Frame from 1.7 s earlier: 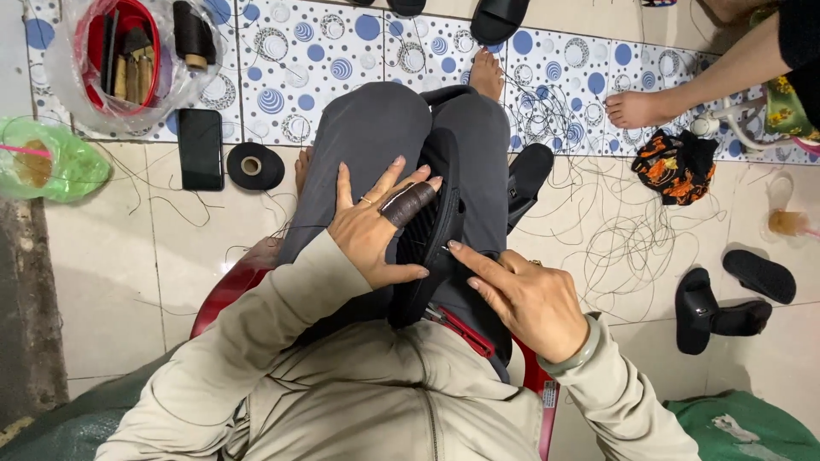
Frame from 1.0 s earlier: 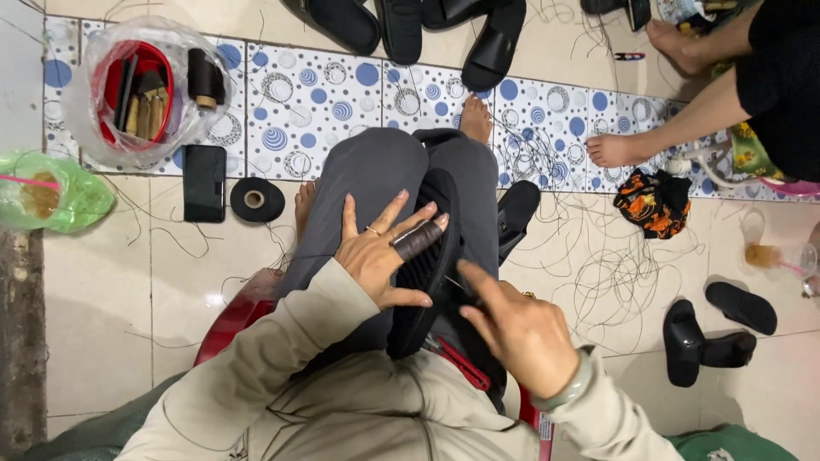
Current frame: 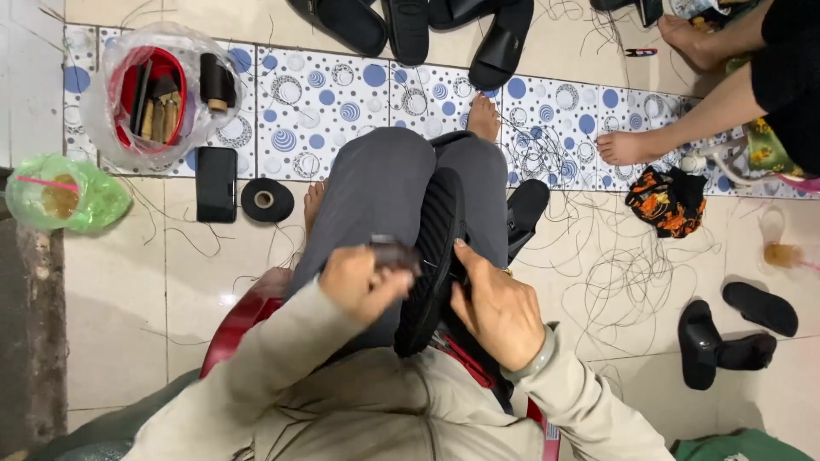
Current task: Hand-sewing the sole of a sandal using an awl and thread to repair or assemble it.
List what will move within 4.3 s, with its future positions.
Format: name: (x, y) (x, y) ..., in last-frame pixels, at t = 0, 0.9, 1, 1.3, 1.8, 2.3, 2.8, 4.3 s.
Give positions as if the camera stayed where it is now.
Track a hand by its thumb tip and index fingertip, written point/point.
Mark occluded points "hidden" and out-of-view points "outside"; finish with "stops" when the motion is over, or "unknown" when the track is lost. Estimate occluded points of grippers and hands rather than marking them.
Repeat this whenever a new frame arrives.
black rubber sandal: (430, 260) (442, 257) (441, 258) (442, 251) (450, 251) (450, 251) (438, 255) (433, 257)
sewing awl: (459, 278) (513, 292) (491, 290) (466, 295) (509, 302) (519, 276) (468, 274) (478, 276)
black sewing thread: hidden (364, 278) (353, 282) (347, 279) (478, 274) (486, 275) hidden hidden
left hand: (419, 294)/(411, 292) (431, 316)/(426, 278) (428, 311)/(422, 266) (430, 312)/(421, 269) (465, 241)/(424, 251) (411, 93)/(424, 114) (444, 294)/(453, 212) (431, 280)/(427, 233)
right hand: (457, 286)/(457, 247) (492, 304)/(498, 303) (473, 299)/(475, 284) (460, 301)/(462, 301) (500, 306)/(498, 280) (496, 283)/(499, 272) (484, 295)/(464, 268) (464, 288)/(469, 239)

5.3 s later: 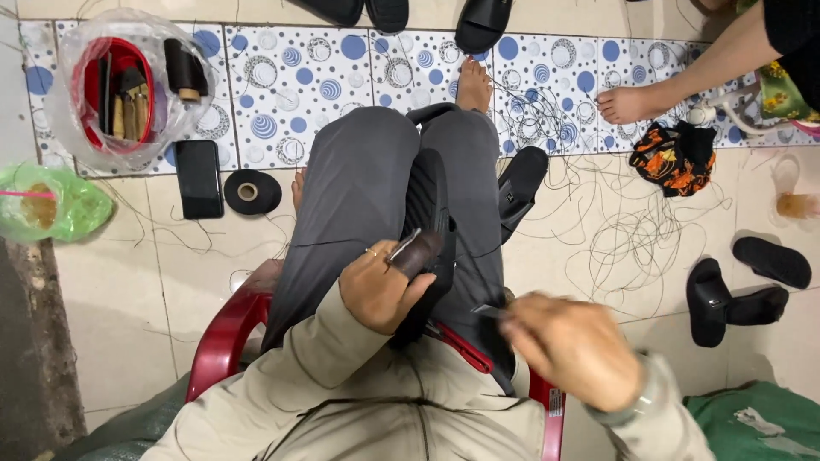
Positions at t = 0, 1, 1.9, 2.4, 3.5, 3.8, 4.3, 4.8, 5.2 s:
black rubber sandal: (429, 237) (423, 233) (423, 233) (421, 238) (414, 249) (420, 240) stops
sewing awl: (500, 315) (554, 278) (462, 257) (453, 255) (460, 252) (465, 255) (452, 253) stops
black sewing thread: (336, 243) hidden hidden hidden hidden hidden hidden hidden (330, 211)
left hand: (427, 273)/(417, 252) (413, 288)/(427, 278) (389, 233)/(381, 187) (426, 280)/(409, 204) (434, 288)/(434, 194) (398, 248)/(397, 238) (379, 235)/(372, 232) (416, 309)/(411, 308) (404, 264)/(404, 226)
right hand: (521, 322)/(521, 324) (551, 276)/(551, 239) (479, 275)/(461, 242) (470, 274)/(453, 242) (451, 269)/(446, 222) (457, 273)/(455, 224) (454, 267)/(443, 228) (453, 268)/(444, 231) (462, 271)/(443, 234)

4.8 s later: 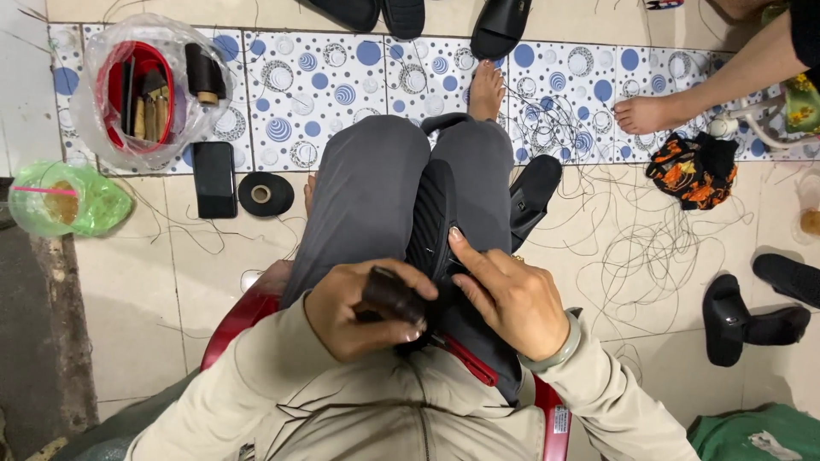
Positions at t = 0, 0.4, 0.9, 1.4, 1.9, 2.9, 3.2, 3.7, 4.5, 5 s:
black rubber sandal: (433, 243) (430, 253) (429, 252) (425, 250) (422, 255) (438, 250) (435, 251) stops
sewing awl: (457, 265) (458, 267) (457, 274) (453, 268) (474, 272) (559, 304) (515, 276) (497, 287) (500, 284) (633, 335)
black sewing thread: hidden (341, 219) (336, 223) (335, 225) (380, 240) (486, 273) (345, 249) (336, 244) (337, 245) (407, 242)
left hand: (423, 320)/(417, 319) (412, 273)/(413, 235) (424, 281)/(417, 214) (428, 277)/(427, 243) (400, 256)/(375, 265) (439, 281)/(432, 232) (439, 305)/(425, 265) (434, 299)/(411, 246) (435, 300)/(409, 252) (430, 312)/(383, 297)
right hand: (461, 279)/(452, 242) (470, 282)/(451, 245) (480, 296)/(460, 267) (463, 280)/(453, 273) (461, 285)/(464, 246) (561, 315)/(544, 279) (493, 282)/(503, 296) (462, 296)/(470, 292) (460, 293)/(464, 290) (592, 327)/(598, 328)

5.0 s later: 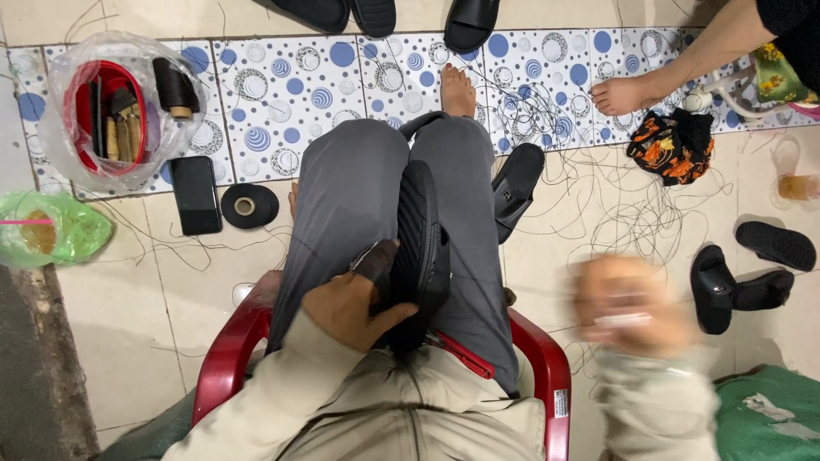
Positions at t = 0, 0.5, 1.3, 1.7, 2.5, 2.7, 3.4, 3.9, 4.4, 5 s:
sewing awl: (621, 319) (491, 287) (453, 259) (498, 263) (467, 261) (471, 267) (464, 263) (532, 308) (479, 306) (520, 307)
black sewing thread: (394, 244) (470, 234) (468, 211) (468, 211) (416, 244) (402, 252) (410, 261) (340, 262) (341, 298) hidden
left hand: (423, 312)/(375, 300) (417, 117)/(406, 140) (418, 281)/(413, 198) (430, 286)/(424, 201) (441, 293)/(436, 208) (421, 286)/(412, 226) (420, 268)/(409, 227) (435, 320)/(412, 274) (456, 293)/(421, 231) (419, 332)/(402, 268)
right hand: (581, 314)/(588, 315) (461, 282)/(472, 286) (478, 273)/(454, 245) (485, 273)/(453, 243) (461, 279)/(457, 245) (462, 286)/(465, 242) (474, 279)/(453, 237) (504, 317)/(523, 331) (467, 312)/(472, 316) (507, 303)/(496, 290)

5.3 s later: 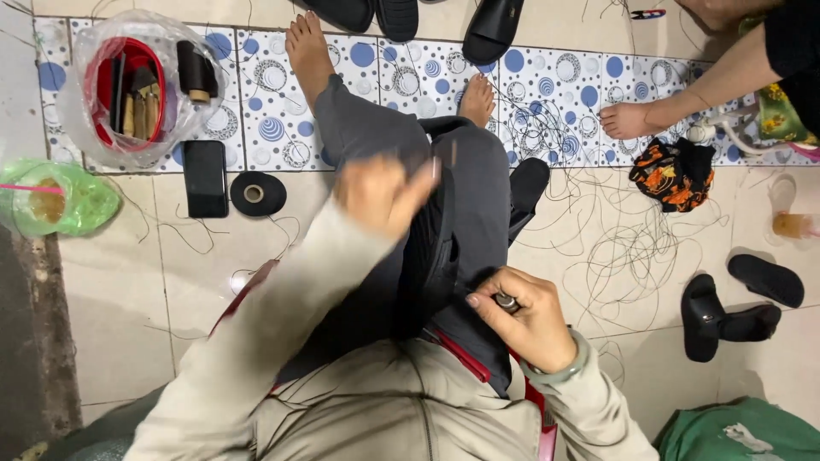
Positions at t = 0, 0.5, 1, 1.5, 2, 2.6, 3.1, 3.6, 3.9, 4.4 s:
black rubber sandal: (429, 250) (429, 250) (423, 255) (424, 254) (415, 250) (423, 248) (430, 257) (431, 252) (431, 254) (453, 262)
sewing awl: (505, 301) (516, 272) (456, 266) (484, 271) (466, 259) (456, 259) (481, 260) (508, 261) (479, 278) (574, 306)
left hand: (434, 176)/(414, 207) (360, 71)/(367, 84) (435, 291)/(435, 180) (438, 285)/(444, 181) (436, 279)/(441, 180) (416, 324)/(420, 309) (444, 287)/(426, 221) (429, 308)/(410, 243) (427, 302)/(409, 230) (395, 112)/(388, 148)
right hand: (468, 295)/(478, 302) (489, 273)/(491, 268) (479, 289)/(457, 255) (488, 287)/(455, 250) (463, 279)/(456, 229) (458, 275)/(443, 237) (521, 293)/(483, 246) (485, 266)/(486, 258) (458, 286)/(476, 288) (534, 302)/(542, 309)

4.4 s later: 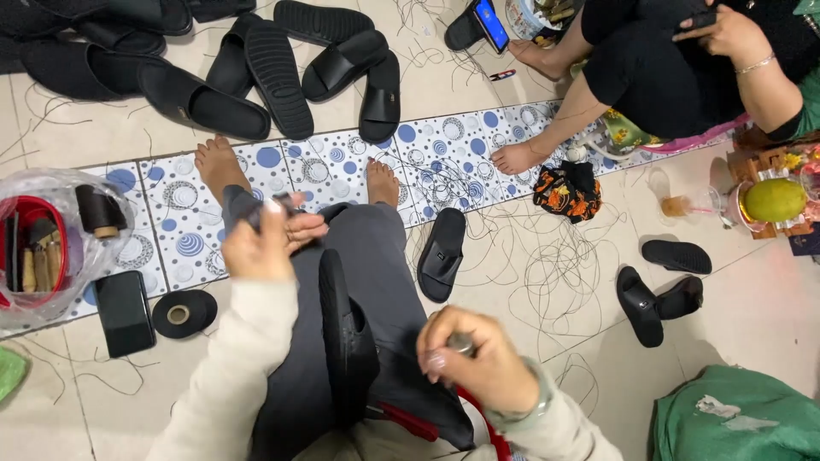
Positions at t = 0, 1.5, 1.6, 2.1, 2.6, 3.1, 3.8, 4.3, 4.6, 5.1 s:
black rubber sandal: (347, 336) (322, 331) (320, 336) (322, 330) (329, 330) (329, 330) (337, 319) (339, 321) stops
sewing awl: (460, 343) (386, 326) (383, 324) (371, 315) (368, 318) (364, 322) (390, 314) (409, 308) (386, 332) (465, 304)
black sewing thread: hidden hidden hidden hidden hidden hidden hidden hidden (245, 349) (338, 326)
left hand: (277, 213)/(282, 243) (351, 350)/(341, 269) (350, 352)/(338, 270) (359, 348)/(342, 268) (320, 363)/(314, 359) (316, 348)/(295, 329) (339, 344)/(322, 283) (353, 379)/(329, 330) (355, 368)/(325, 308) (316, 224)/(304, 248)
right hand: (426, 350)/(435, 355) (402, 334)/(356, 310) (394, 339)/(354, 310) (373, 330)/(350, 293) (367, 330)/(328, 307) (370, 329)/(342, 297) (399, 324)/(363, 295) (390, 323)/(399, 325) (379, 340)/(375, 335) (452, 297)/(455, 309)

